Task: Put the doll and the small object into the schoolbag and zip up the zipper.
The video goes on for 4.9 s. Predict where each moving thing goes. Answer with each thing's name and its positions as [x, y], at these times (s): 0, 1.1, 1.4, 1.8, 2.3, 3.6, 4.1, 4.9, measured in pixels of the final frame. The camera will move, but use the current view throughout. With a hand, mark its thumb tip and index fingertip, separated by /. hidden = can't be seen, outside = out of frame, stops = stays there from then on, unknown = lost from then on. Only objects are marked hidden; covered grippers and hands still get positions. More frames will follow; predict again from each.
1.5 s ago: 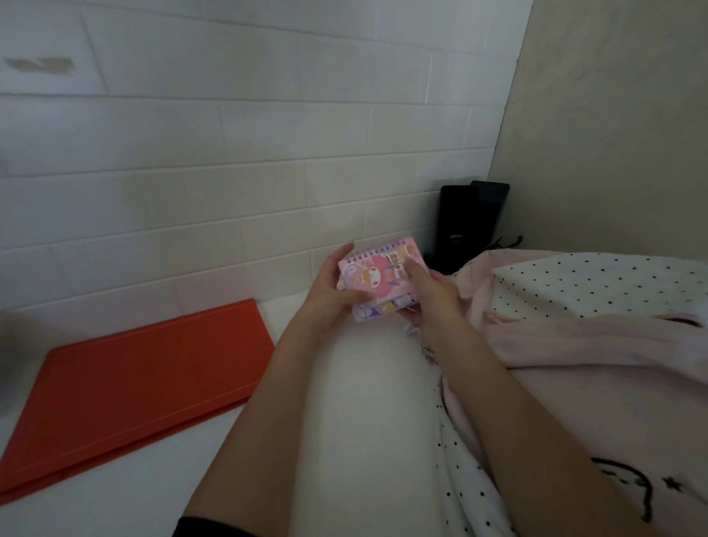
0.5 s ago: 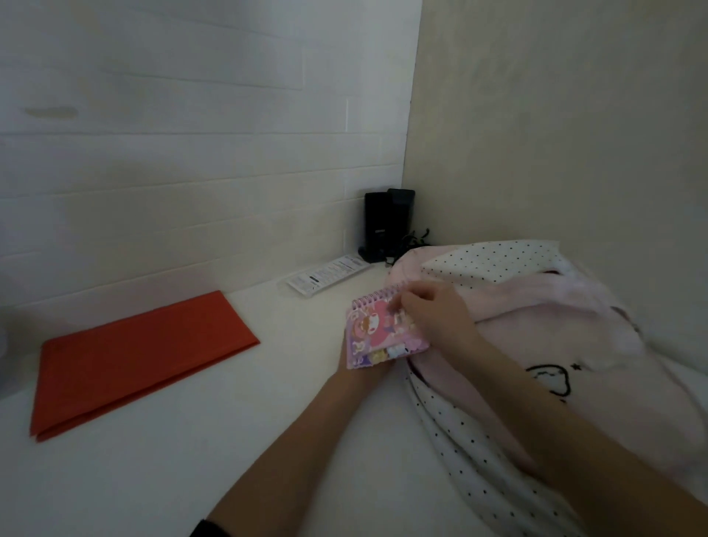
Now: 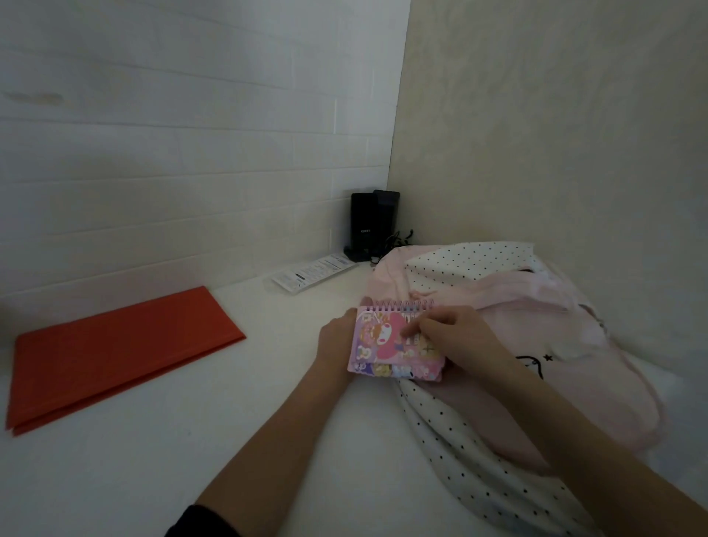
small pink spiral notebook: [396, 341] [303, 327] [292, 333] [285, 340] [314, 399] stops
ruler set in clear plastic case: [314, 272] [314, 272] [314, 272] [314, 260] [302, 271] [411, 353] [389, 340] [407, 335]
pink and white polka-dot backpack: [531, 354] [531, 354] [531, 354] [531, 354] [531, 354] [473, 344] [483, 348] [487, 355]
left hand: [364, 319]/[364, 326] [311, 322]/[313, 320] [299, 301]/[287, 324] [307, 313]/[301, 329] [345, 353]/[343, 346] [334, 302]/[331, 327] [335, 310]/[324, 321] [347, 309]/[338, 323]
right hand: [422, 321]/[402, 333] [311, 269]/[315, 264] [272, 297]/[283, 262] [293, 284]/[282, 261] [341, 277]/[331, 270] [472, 358]/[466, 328] [436, 325]/[431, 294] [456, 317]/[456, 299]

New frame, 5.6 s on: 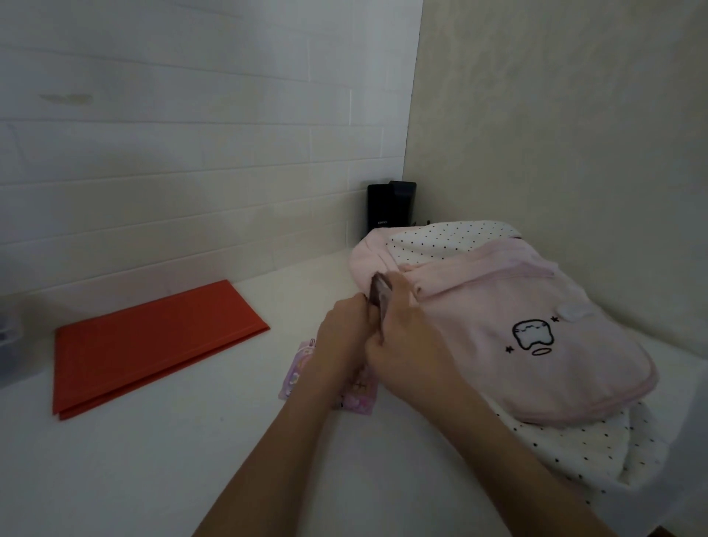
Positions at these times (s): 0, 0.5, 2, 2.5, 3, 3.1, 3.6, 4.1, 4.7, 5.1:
small pink spiral notebook: [352, 390] [352, 390] hidden hidden [342, 347] [373, 321] [402, 260] [414, 251] hidden hidden
ruler set in clear plastic case: [381, 301] [365, 324] hidden hidden hidden hidden hidden hidden hidden hidden
pink and white polka-dot backpack: [509, 332] [503, 332] [481, 340] [481, 339] [472, 329] [475, 328] [458, 329] [459, 337] [425, 342] [428, 342]
left hand: [372, 305]/[362, 314] [352, 304]/[345, 324] [387, 290]/[418, 284] [420, 304]/[409, 302] [375, 277]/[402, 262] [378, 272]/[398, 258] [366, 262]/[389, 264] [396, 297]/[388, 270] [360, 274]/[369, 251] [343, 262]/[334, 267]
right hand: [381, 320]/[382, 275] [347, 352]/[357, 328] unknown

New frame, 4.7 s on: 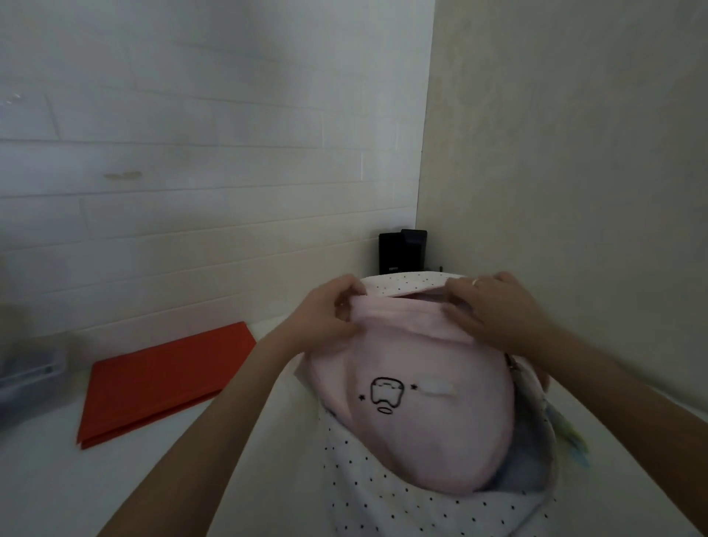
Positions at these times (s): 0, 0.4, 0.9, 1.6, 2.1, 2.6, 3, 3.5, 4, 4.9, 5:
pink and white polka-dot backpack: [426, 393] [427, 391] [425, 387] [425, 396] [426, 398] [433, 412] [439, 418] [455, 416] stops
left hand: [355, 323]/[364, 302] [341, 311]/[333, 316] [367, 325]/[357, 302] [356, 318]/[355, 332] [411, 357]/[404, 321] [517, 401]/[527, 377] [517, 405]/[514, 387] [525, 486]/[485, 477] [332, 403]/[356, 427] [315, 339]/[280, 357] [313, 329]/[283, 357]
right hand: [445, 302]/[449, 304] [355, 279]/[362, 273] [352, 287]/[351, 299] [517, 320]/[506, 341] [507, 365]/[512, 384] [537, 435]/[565, 477] [503, 520]/outside [502, 472]/[472, 455] [549, 419]/[540, 411] [391, 466]/[445, 474] [430, 478]/[477, 481]

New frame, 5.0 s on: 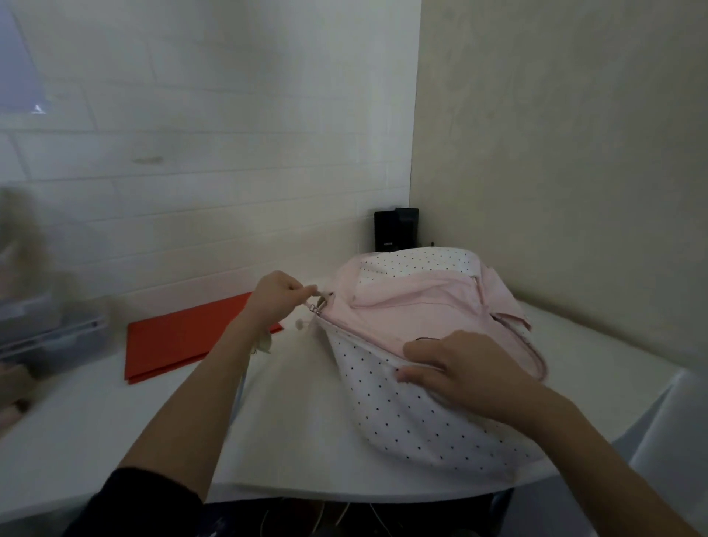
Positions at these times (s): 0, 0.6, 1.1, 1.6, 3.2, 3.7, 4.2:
pink and white polka-dot backpack: [426, 343] [434, 354] [431, 350] [445, 281] [387, 255] [478, 248] [554, 242]
left hand: [315, 286]/[290, 307] [310, 285]/[299, 307] [364, 390]/[374, 350] [402, 187]/[397, 222] unknown
right hand: [399, 371]/[436, 378] [349, 373]/[391, 387] [396, 409]/[408, 400] [469, 371]/[496, 337] [411, 265]/[412, 253] unknown

